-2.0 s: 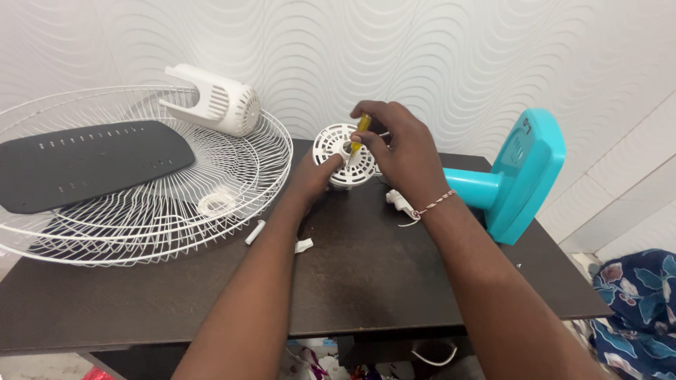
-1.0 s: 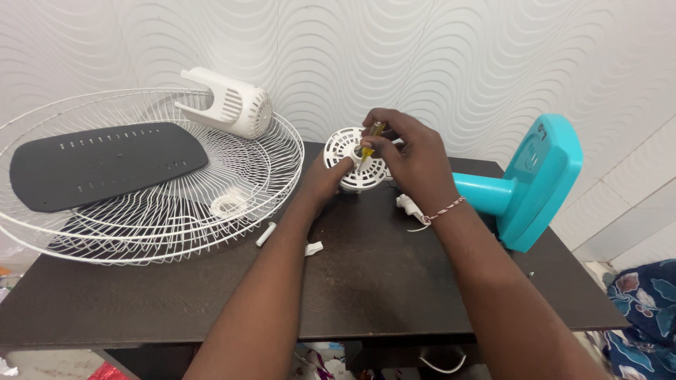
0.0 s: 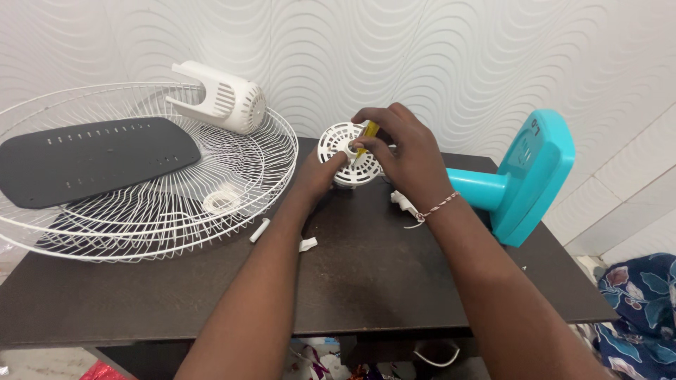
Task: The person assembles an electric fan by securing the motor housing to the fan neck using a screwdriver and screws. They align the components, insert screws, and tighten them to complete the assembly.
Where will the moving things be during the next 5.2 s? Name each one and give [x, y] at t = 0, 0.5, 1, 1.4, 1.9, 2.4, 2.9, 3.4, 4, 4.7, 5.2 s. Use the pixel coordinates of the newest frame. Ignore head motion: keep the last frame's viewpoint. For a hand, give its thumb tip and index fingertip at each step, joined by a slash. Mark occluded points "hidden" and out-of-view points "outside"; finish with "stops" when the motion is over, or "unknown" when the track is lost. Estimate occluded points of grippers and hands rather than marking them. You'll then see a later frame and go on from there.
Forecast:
yellow-handled screwdriver: [367, 138] [378, 139] [394, 158] [402, 229] [394, 233] [402, 234] stops
left hand: [346, 159]/[345, 147] [344, 158]/[342, 150] [345, 157]/[343, 146] [343, 161]/[342, 150] [343, 167]/[341, 153] [339, 169]/[338, 157] [338, 168]/[337, 158] [339, 169]/[338, 157] [344, 172]/[343, 151] [344, 174]/[342, 146] [342, 173]/[342, 144]
right hand: [357, 144]/[361, 120] [365, 139]/[381, 123] [384, 153]/[409, 150] [399, 233]/[416, 231] [393, 245]/[406, 240] [410, 257]/[416, 244] [535, 239]/[537, 235] [530, 255]/[524, 251] [519, 257]/[506, 246] [496, 261]/[488, 234] [503, 263]/[492, 247]

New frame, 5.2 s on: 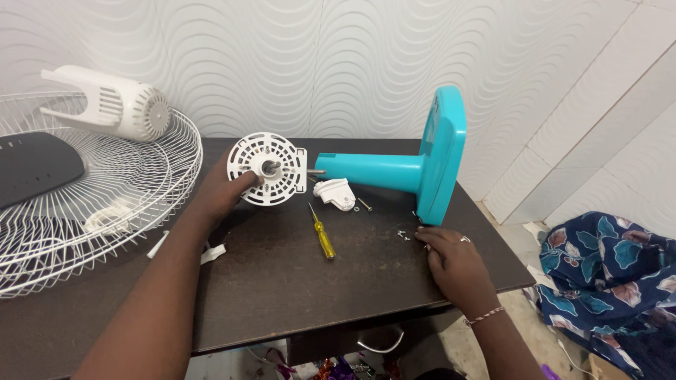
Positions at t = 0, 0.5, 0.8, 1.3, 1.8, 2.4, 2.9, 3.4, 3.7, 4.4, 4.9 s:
small silver screw: hidden hidden [431, 215] [328, 204] [303, 171] [295, 157] [297, 164] [306, 161] [291, 160] [282, 164] [280, 160]
right hand: [430, 251]/[418, 236] [423, 243]/[412, 234] [438, 224]/[435, 216] [330, 218]/[333, 206] [303, 173]/[303, 158] [299, 162]/[303, 154] [298, 169]/[304, 163] [311, 163]/[311, 156] [292, 165]/[293, 158] [283, 165]/[291, 164] [280, 165]/[288, 158]

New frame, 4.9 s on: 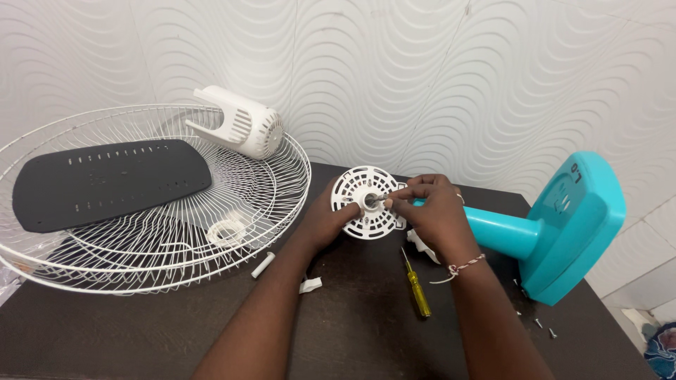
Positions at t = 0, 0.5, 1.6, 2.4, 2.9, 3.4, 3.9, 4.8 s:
yellow-handled screwdriver: [415, 285] [415, 285] [415, 285] [414, 280] [423, 272] [434, 262] [447, 208] [427, 185]
right hand: [386, 204]/[393, 198] [385, 198]/[403, 183] [397, 189]/[406, 180] [396, 284]/[420, 273] [425, 255]/[424, 255] [439, 252]/[421, 238] [437, 214]/[433, 207] [419, 192]/[446, 146]

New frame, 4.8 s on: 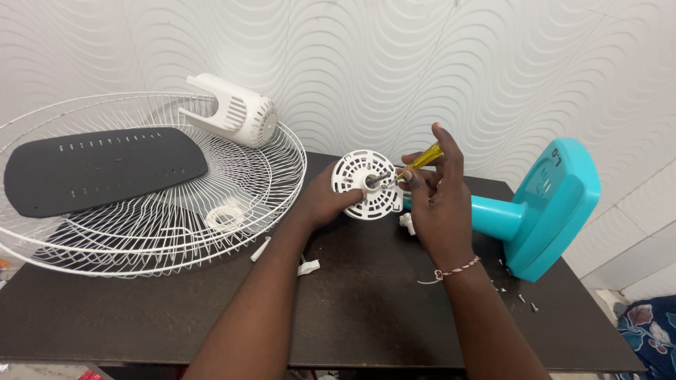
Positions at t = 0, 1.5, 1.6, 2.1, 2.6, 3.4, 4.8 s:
white round fan motor housing: [365, 185] [361, 181] [361, 180] [360, 177] [360, 177] stops
yellow-handled screwdriver: [420, 161] [394, 156] [395, 156] [398, 150] [393, 157] [397, 158] [395, 144]
left hand: [361, 195]/[352, 164] [356, 190]/[356, 163] [357, 189]/[356, 164] [355, 185]/[355, 163] [353, 185]/[354, 163] stops
right hand: [410, 172]/[437, 127] [389, 152]/[395, 118] [382, 152]/[390, 119] [392, 143]/[394, 114] [384, 148]/[385, 116] [387, 139]/[392, 101] [385, 139]/[388, 105]

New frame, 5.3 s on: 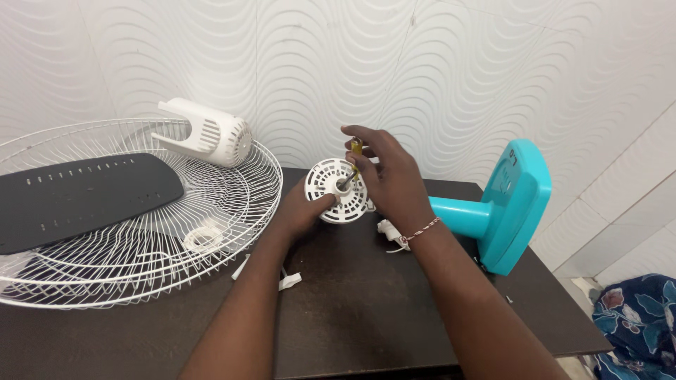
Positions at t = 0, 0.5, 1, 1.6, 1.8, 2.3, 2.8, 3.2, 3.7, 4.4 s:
yellow-handled screwdriver: [355, 159] [360, 165] [360, 167] [369, 170] [369, 167] [365, 191] [419, 260] [459, 271] [435, 264] [435, 264]
right hand: [351, 157]/[348, 128] [357, 164]/[353, 139] [356, 168]/[356, 140] [368, 170]/[369, 138] [369, 171]/[367, 140] [366, 194]/[366, 178] [423, 284]/[414, 271] [454, 282]/[447, 267] [456, 266]/[467, 251] [475, 259]/[476, 255]

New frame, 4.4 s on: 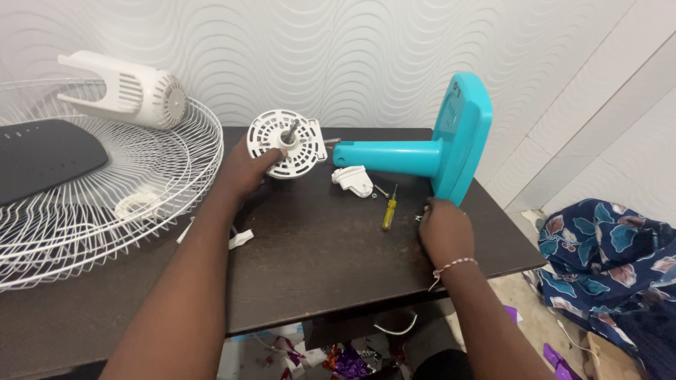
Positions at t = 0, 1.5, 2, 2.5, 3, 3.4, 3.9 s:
white round fan motor housing: [285, 144] [290, 147] [295, 147] [294, 151] [299, 159] stops
small silver screw: hidden [401, 174] [302, 104] [309, 128] [305, 127] [295, 154] [292, 157]
left hand: [280, 155]/[276, 139] [287, 158]/[279, 135] [290, 159]/[276, 130] [291, 162]/[278, 129] [296, 171]/[282, 128] stops
right hand: [429, 205]/[430, 201] [404, 178]/[404, 166] [307, 109]/[309, 102] [313, 133]/[311, 125] [306, 132]/[305, 126] [298, 155]/[302, 156] [298, 158]/[301, 149]

